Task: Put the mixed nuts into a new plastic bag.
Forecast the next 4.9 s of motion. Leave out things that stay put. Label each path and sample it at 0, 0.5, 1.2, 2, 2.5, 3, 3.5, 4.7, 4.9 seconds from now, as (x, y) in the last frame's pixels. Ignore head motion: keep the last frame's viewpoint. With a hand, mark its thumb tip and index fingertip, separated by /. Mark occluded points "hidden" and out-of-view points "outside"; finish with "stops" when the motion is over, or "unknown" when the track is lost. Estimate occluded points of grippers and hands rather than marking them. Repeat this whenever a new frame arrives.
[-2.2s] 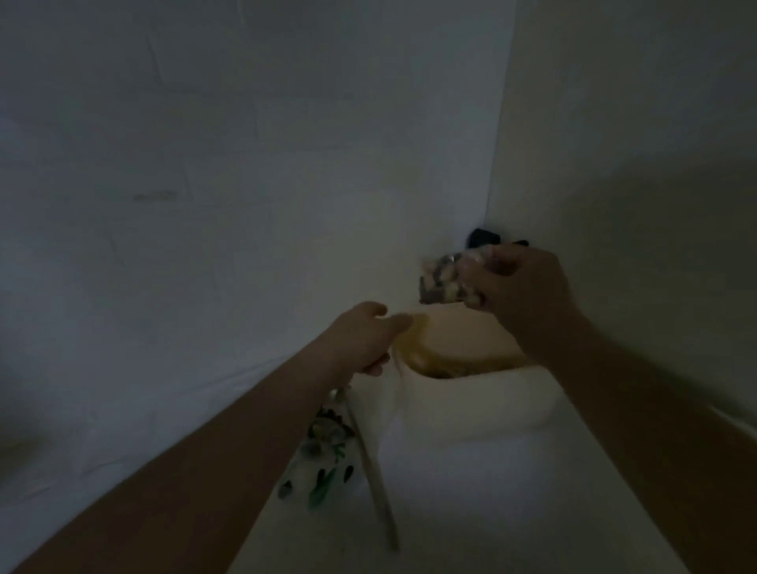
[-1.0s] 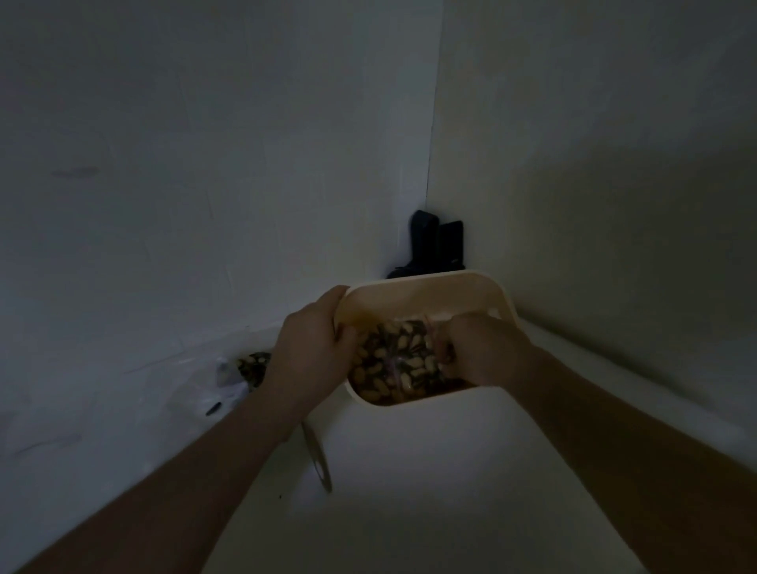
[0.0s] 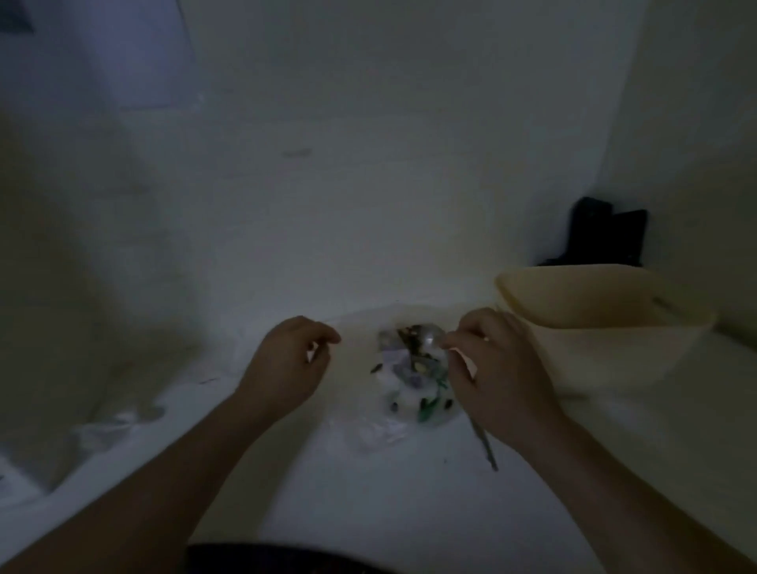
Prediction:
small clear zip bag with red seal: (393, 343) (381, 342) (391, 357) (384, 358) (380, 357) (379, 361) (375, 368) (369, 344) (358, 345)
long metal spoon: (475, 426) (475, 426) (475, 426) (475, 426) (444, 406) (432, 389) (436, 333) (452, 325) (459, 321)
large clear plastic bag with green print: (396, 381) (396, 381) (396, 381) (396, 381) (396, 381) (396, 381) (380, 400) stops
left hand: (319, 349)/(334, 342) (252, 325)/(257, 329) (390, 337)/(392, 337) (403, 376)/(399, 343) (395, 376)/(394, 351) (389, 382)/(395, 355) (386, 387)/(378, 374) (371, 344)/(368, 337) (361, 349)/(350, 337)
right hand: (459, 353)/(450, 346) (388, 330)/(378, 326) (391, 347)/(383, 343) (402, 348)/(400, 361) (470, 399)/(430, 388) (441, 379)/(420, 381) (441, 330)/(425, 328) (441, 318)/(436, 333) (451, 312)/(442, 331)

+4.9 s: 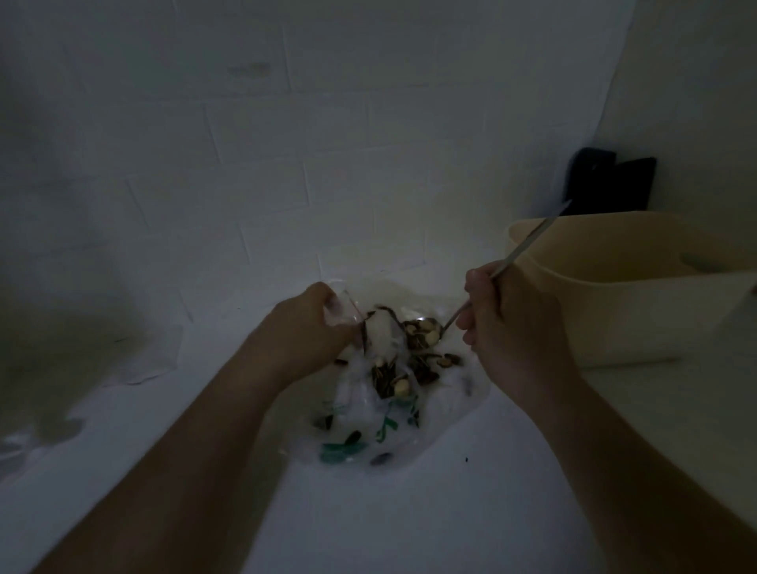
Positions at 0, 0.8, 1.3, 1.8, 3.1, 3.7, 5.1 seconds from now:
small clear zip bag with red seal: (352, 320) (371, 318) (367, 326) (368, 323) (358, 322) (377, 335) (358, 325)
long metal spoon: (494, 276) (516, 263) (503, 253) (411, 218) (431, 254) (416, 295) (431, 280)
large clear plastic bag with green print: (384, 381) (382, 365) (382, 365) (382, 365) (382, 365) (363, 363) (361, 359)
left hand: (357, 324)/(342, 310) (393, 343)/(386, 293) (395, 344)/(378, 307) (407, 332)/(381, 316) (391, 318)/(368, 307) (391, 355)/(379, 335) (375, 334)/(361, 328)
right hand: (477, 267)/(466, 292) (502, 249)/(490, 274) (493, 236)/(479, 263) (404, 223)/(408, 239) (434, 248)/(438, 279) (409, 289)/(416, 301) (423, 271)/(426, 287)

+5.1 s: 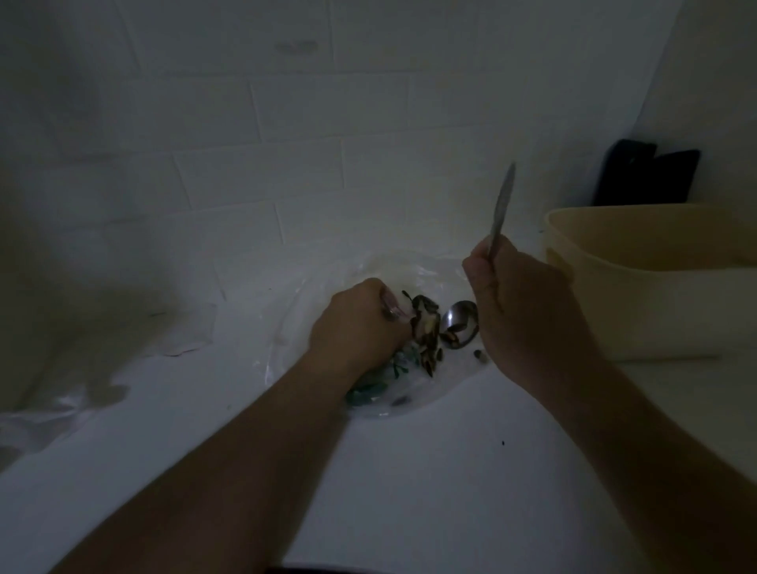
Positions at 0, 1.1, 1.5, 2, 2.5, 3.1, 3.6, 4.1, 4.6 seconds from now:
small clear zip bag with red seal: (393, 308) (384, 285) (379, 287) (389, 313) (393, 304) (378, 295) (408, 304) (407, 315) (391, 312)
long metal spoon: (488, 258) (487, 263) (527, 271) (570, 221) (439, 238) (501, 250) (510, 259) (503, 269) (518, 268)
large clear plastic bag with green print: (390, 343) (396, 339) (400, 338) (396, 342) (396, 342) (396, 342) (409, 334) (404, 342) (413, 350)
left hand: (409, 318)/(395, 311) (396, 287)/(392, 281) (389, 289)/(386, 283) (419, 317)/(403, 291) (423, 313)/(401, 296) (401, 279)/(386, 262) (413, 323)/(406, 300) (403, 338)/(425, 311) (403, 315)/(403, 291)
right hand: (470, 252)/(469, 270) (468, 260)/(469, 277) (522, 252)/(508, 278) (560, 207)/(535, 235) (423, 238)/(421, 248) (486, 244)/(488, 256) (501, 251)/(498, 261) (497, 257)/(485, 277) (512, 255)/(500, 275)

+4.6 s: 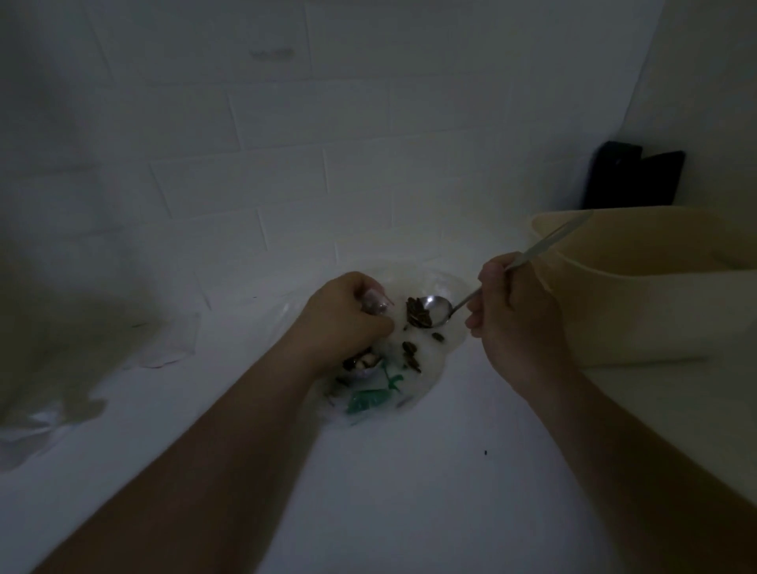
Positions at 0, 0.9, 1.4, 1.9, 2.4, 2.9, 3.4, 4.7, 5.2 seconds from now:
small clear zip bag with red seal: (374, 320) (368, 316) (358, 323) (376, 295) (386, 302) (411, 307) (421, 312) (410, 318) (415, 320)
long metal spoon: (499, 273) (355, 253) (430, 284) (485, 362) hidden hidden hidden hidden hidden
left hand: (386, 322)/(386, 298) (395, 313)/(379, 286) (367, 335)/(375, 310) (385, 284)/(369, 279) (402, 292)/(404, 270) (436, 336)/(424, 307) (398, 284)/(410, 299) (393, 278)/(404, 287) (395, 281)/(406, 289)
right hand: (493, 261)/(481, 280) (397, 246)/(403, 252) (455, 270)/(444, 271) (492, 371)/(459, 350) (403, 270)/(395, 264) (431, 284)/(423, 283) (437, 280)/(431, 279) (434, 281)/(437, 280) (427, 286)/(422, 286)

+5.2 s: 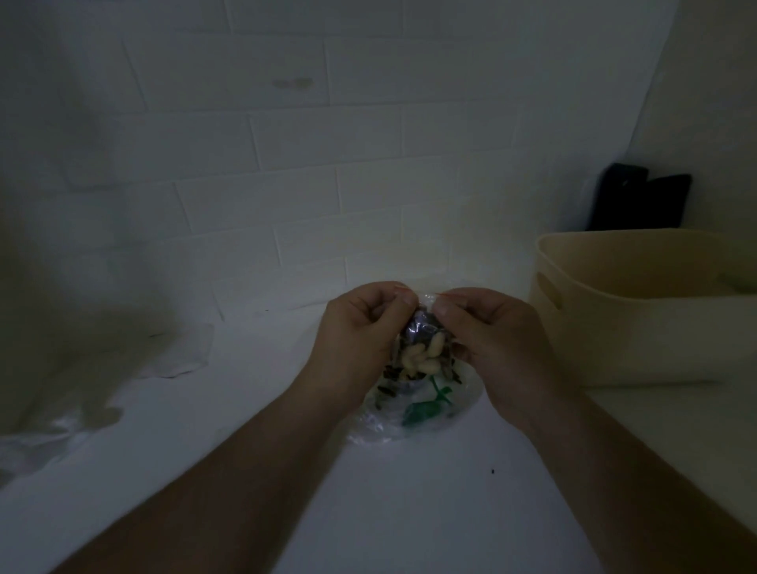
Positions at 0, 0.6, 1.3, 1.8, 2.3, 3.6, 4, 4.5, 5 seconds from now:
left hand: (405, 299)/(416, 307) (413, 302)/(423, 314) (417, 309)/(426, 319) (418, 308)/(424, 312) (413, 307)/(418, 312) (395, 290)/(407, 303) (410, 296)/(419, 305) (419, 308)/(429, 312) (419, 305)/(429, 312)
right hand: (436, 305)/(431, 304) (436, 305)/(432, 306) (434, 310)/(433, 313) (435, 313)/(443, 316) (444, 312)/(447, 309) (451, 304)/(450, 307) (441, 305)/(441, 302) (439, 308)/(439, 312) (441, 307)/(447, 307)

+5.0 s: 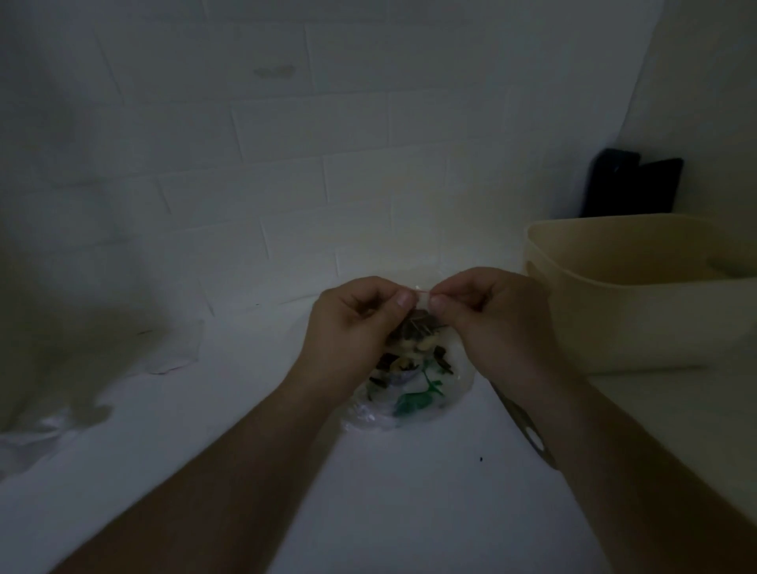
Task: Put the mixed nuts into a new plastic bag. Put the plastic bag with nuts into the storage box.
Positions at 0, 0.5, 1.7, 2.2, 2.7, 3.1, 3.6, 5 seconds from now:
beige plastic storage box: (640, 292) (640, 292) (640, 292) (627, 294) (658, 296) (664, 290) (633, 287) (635, 285)
small clear zip bag with red seal: (418, 324) (435, 310) (553, 211) (687, 230) (679, 303) (659, 311) hidden hidden
long metal spoon: (505, 400) (505, 400) (505, 400) (505, 400) (505, 400) (505, 400) (505, 400) (423, 300)
left hand: (406, 296)/(416, 303) (425, 248)/(439, 252) (516, 194)/(524, 212) (566, 244)/(557, 226) (563, 276)/(592, 221) (578, 270)/(591, 228) (540, 245)/(528, 211) (270, 347)/(309, 286)
right hand: (429, 298)/(434, 298) (458, 278)/(450, 282) (541, 194)/(531, 193) (680, 212)/(687, 207) (681, 262)/(668, 251) (666, 293)/(654, 286) (641, 259)/(651, 281) (450, 320)/(443, 319)

